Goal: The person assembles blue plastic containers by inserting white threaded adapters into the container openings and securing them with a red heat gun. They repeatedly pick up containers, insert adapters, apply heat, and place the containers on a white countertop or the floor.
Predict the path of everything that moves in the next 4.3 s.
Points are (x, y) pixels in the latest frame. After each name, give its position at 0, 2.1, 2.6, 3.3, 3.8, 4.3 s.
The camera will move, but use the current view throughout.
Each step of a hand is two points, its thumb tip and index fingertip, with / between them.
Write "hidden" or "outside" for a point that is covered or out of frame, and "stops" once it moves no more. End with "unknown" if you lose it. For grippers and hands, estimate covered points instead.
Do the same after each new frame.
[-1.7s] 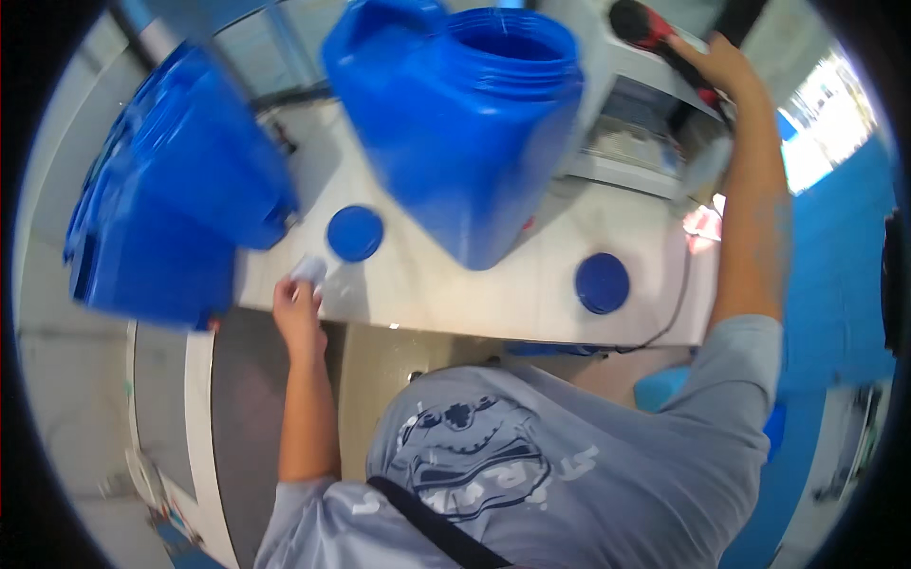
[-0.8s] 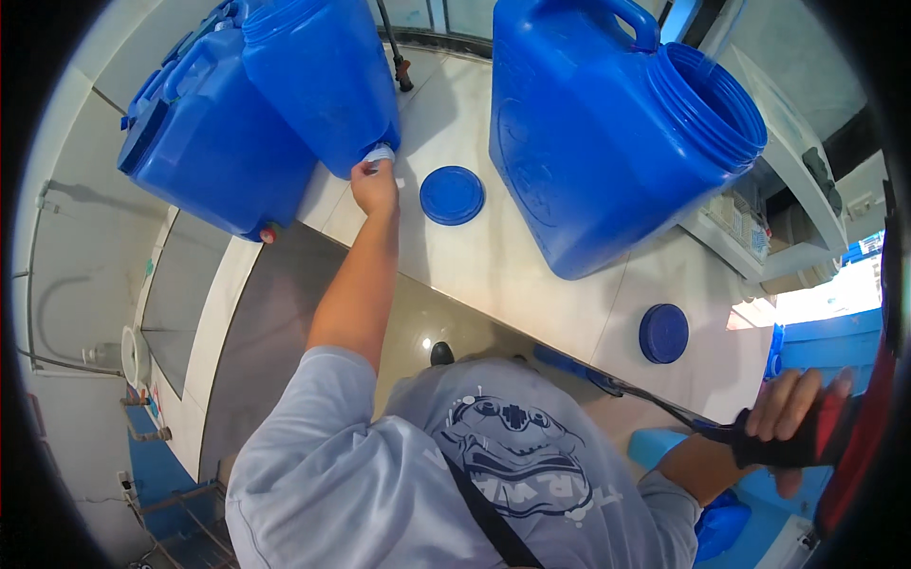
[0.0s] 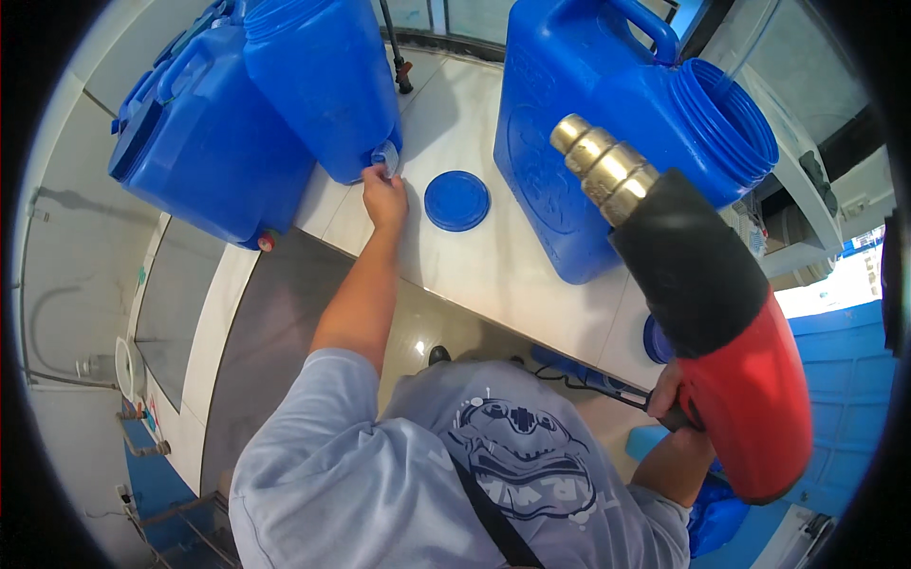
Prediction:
red and black heat gun: (719, 327) hidden (841, 135) (827, 205) stops
white printed shrink seal: (386, 158) (400, 172) stops
left hand: (397, 176)/(374, 166) (370, 187)/(357, 174) (361, 258)/(348, 247) (262, 246)/(258, 254) (291, 286)/(280, 285) (462, 338)/(461, 299)

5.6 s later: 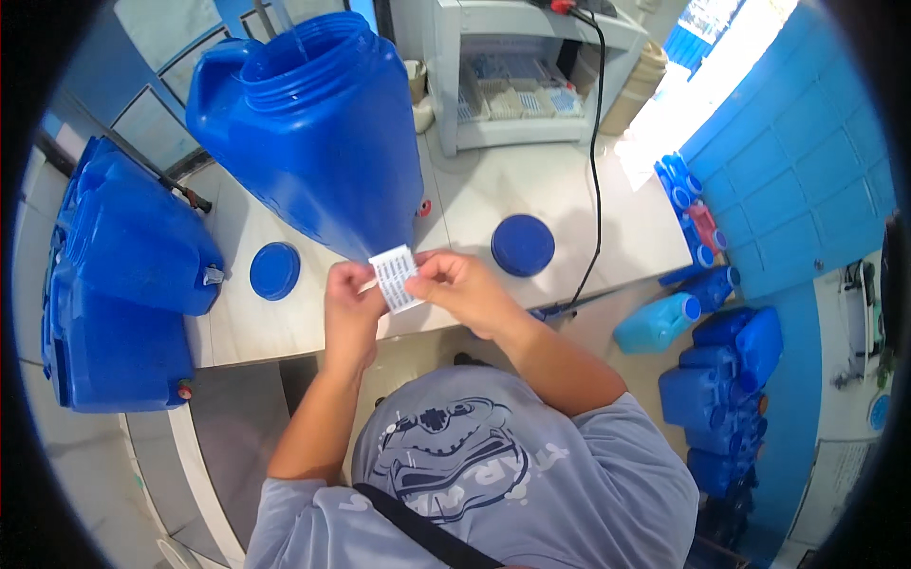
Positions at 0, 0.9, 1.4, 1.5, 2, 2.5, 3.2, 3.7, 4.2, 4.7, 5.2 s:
red and black heat gun: (562, 6) outside (714, 23) (759, 96) (260, 336) (243, 367) (386, 360) outside outside outside (487, 2)
white printed shrink seal: (396, 277) (212, 436) (187, 412) (187, 406) (186, 400) (187, 397) (186, 400) (186, 400) (186, 400) (214, 438) (245, 472)
blue container with red spigot: (121, 356) (121, 356) (121, 356) (121, 356) (121, 356) (121, 356) (121, 356) (121, 356) (119, 357) (119, 381) (159, 504)
left hand: (376, 274)/(380, 263) (221, 436)/(219, 436) (196, 410)/(199, 412) (196, 406)/(201, 408) (209, 388)/(191, 399) (213, 392)/(193, 394) (213, 410)/(214, 402) (181, 380)/(173, 375) (69, 360)/(48, 348) (61, 384)/(46, 376) unknown
right hand: (411, 284)/(414, 287) outside (712, 31)/outside (761, 215)/(627, 43) (279, 400)/(278, 387) (258, 411)/(257, 395) (417, 459)/(370, 392) (664, 44)/(656, 37) outside (537, 1)/outside (555, 71)/(548, 47)

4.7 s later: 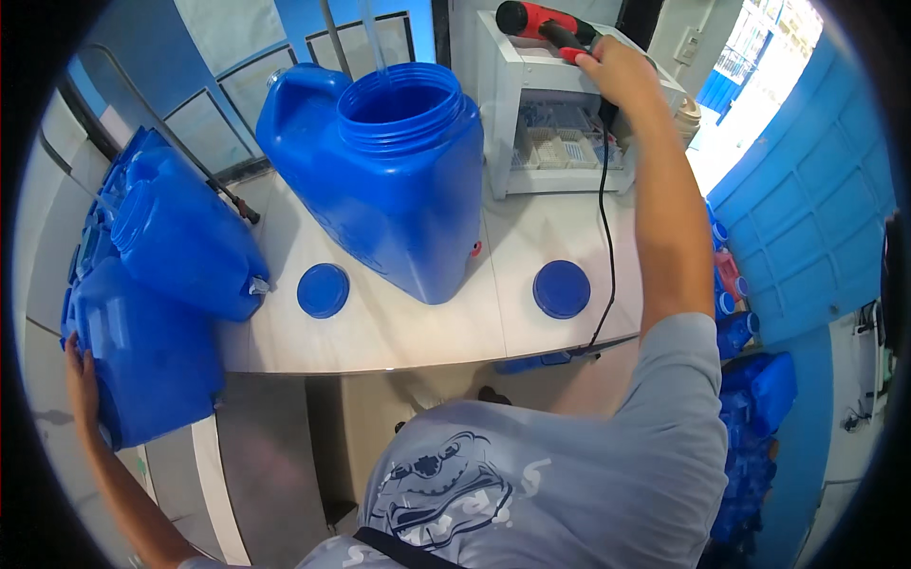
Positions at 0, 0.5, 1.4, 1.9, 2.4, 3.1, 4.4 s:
red and black heat gun: (548, 26) (530, 57) (530, 57) (530, 57) (530, 57) hidden hidden
white printed shrink seal: (235, 430) (260, 467) (245, 496) hidden hidden hidden hidden
blue container with red spigot: (145, 363) (169, 477) (190, 515) (162, 491) stops
left hand: (85, 352)/(69, 341) (111, 519)/(108, 517) (147, 519)/(127, 509) (133, 414)/(114, 395) (458, 373)/(468, 351) (576, 348)/(578, 340) (721, 448)/(720, 441)
right hand: (573, 61)/(601, 55) (586, 134)/(581, 111) (390, 372)/(383, 358) (456, 404)/(457, 387) (553, 527)/(552, 524) (555, 542)/(548, 544) (726, 444)/(726, 444)

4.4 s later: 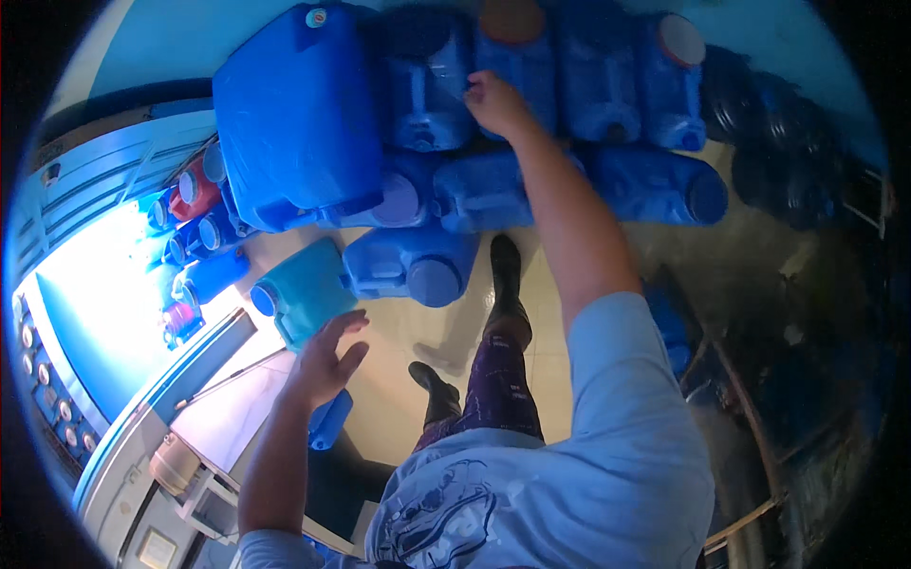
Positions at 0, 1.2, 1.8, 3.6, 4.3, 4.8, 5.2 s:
blue container with dark blue cap: (424, 85) (219, 291) hidden (509, 494) (533, 501) (523, 495) (506, 497)
blue container with orange cap: (515, 64) (511, 62) (129, 249) (405, 496) (459, 542) (461, 536) (459, 533)
blue container with white and red cap: (672, 81) (672, 81) (672, 81) (338, 449) (339, 524) outside outside
left hand: (363, 349)/(358, 317) (56, 424)/(44, 384) (182, 507)/(180, 481) (446, 524)/(456, 518) (488, 546)/(496, 539) (482, 538)/(494, 528) (475, 535)/(492, 524)
right hand: (466, 95)/(475, 79) (483, 83)/(502, 69) outside/(199, 541) (318, 475)/(254, 448) (331, 537)/(322, 533) outside outside

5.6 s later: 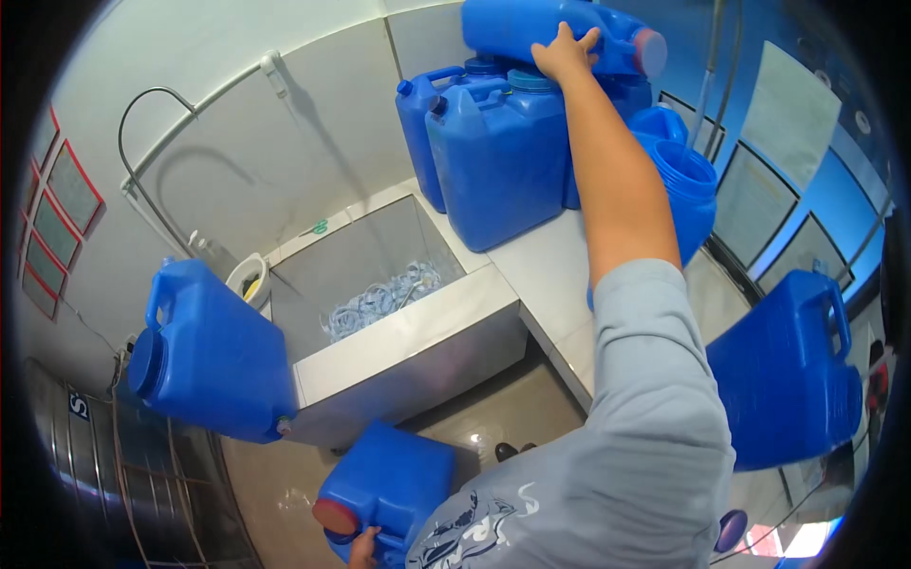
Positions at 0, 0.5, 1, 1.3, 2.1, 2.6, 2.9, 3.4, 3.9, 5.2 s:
white printed shrink seal: hidden hidden hidden hidden hidden hidden hidden hidden (826, 464) (764, 529)
blue container with dark blue cap: outside outside (389, 491) (394, 484) (374, 407) (456, 263) (508, 248) (499, 239) (460, 224) (531, 253)
blue container with orange cap: (384, 486) (408, 485) (460, 453) (487, 374) (477, 52) stops
blue container with white and red cap: (555, 36) (610, 41) stops
left hand: (379, 527)/(377, 531) (403, 521)/(397, 523) (380, 509)/(362, 489) (360, 508)/(342, 492) (302, 456)/(279, 425) (400, 235)/(411, 197) (534, 138)/(538, 132) (470, 190)/(486, 161) (445, 168)/(401, 127) (768, 519)/(771, 509)
right hand: (535, 49)/(568, 23) (443, 351)/(442, 344) (470, 452)/(477, 453) (672, 450)/(662, 416) (486, 117)/(505, 76) (576, 242)/(593, 197) (645, 465)/(656, 438) (799, 542)/(802, 538) (810, 481)/(812, 479) (765, 538)/(761, 531)

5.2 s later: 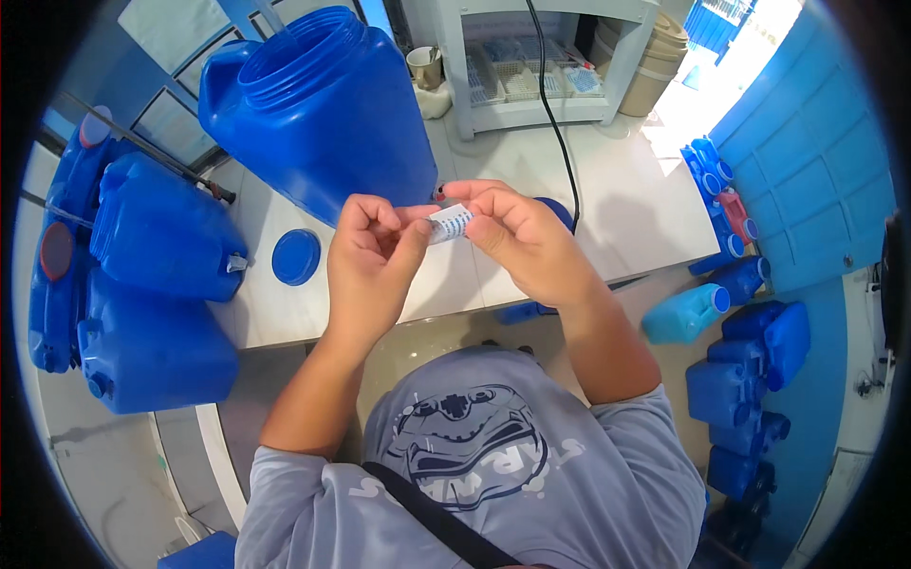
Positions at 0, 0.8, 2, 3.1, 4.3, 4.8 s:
red and black heat gun: hidden outside (339, 103) (224, 314) hidden outside
white printed shrink seal: (448, 223) (212, 378) (97, 375) (99, 371) (97, 392) hidden
left hand: (419, 220)/(410, 210) (212, 386)/(200, 376) (103, 376)/(89, 375) (117, 377)/(74, 356) (95, 379)/(81, 372) (86, 361)/(79, 376)
right hand: (468, 223)/(461, 224) outside (334, 379)/(298, 224) (257, 410)/(214, 363) unknown

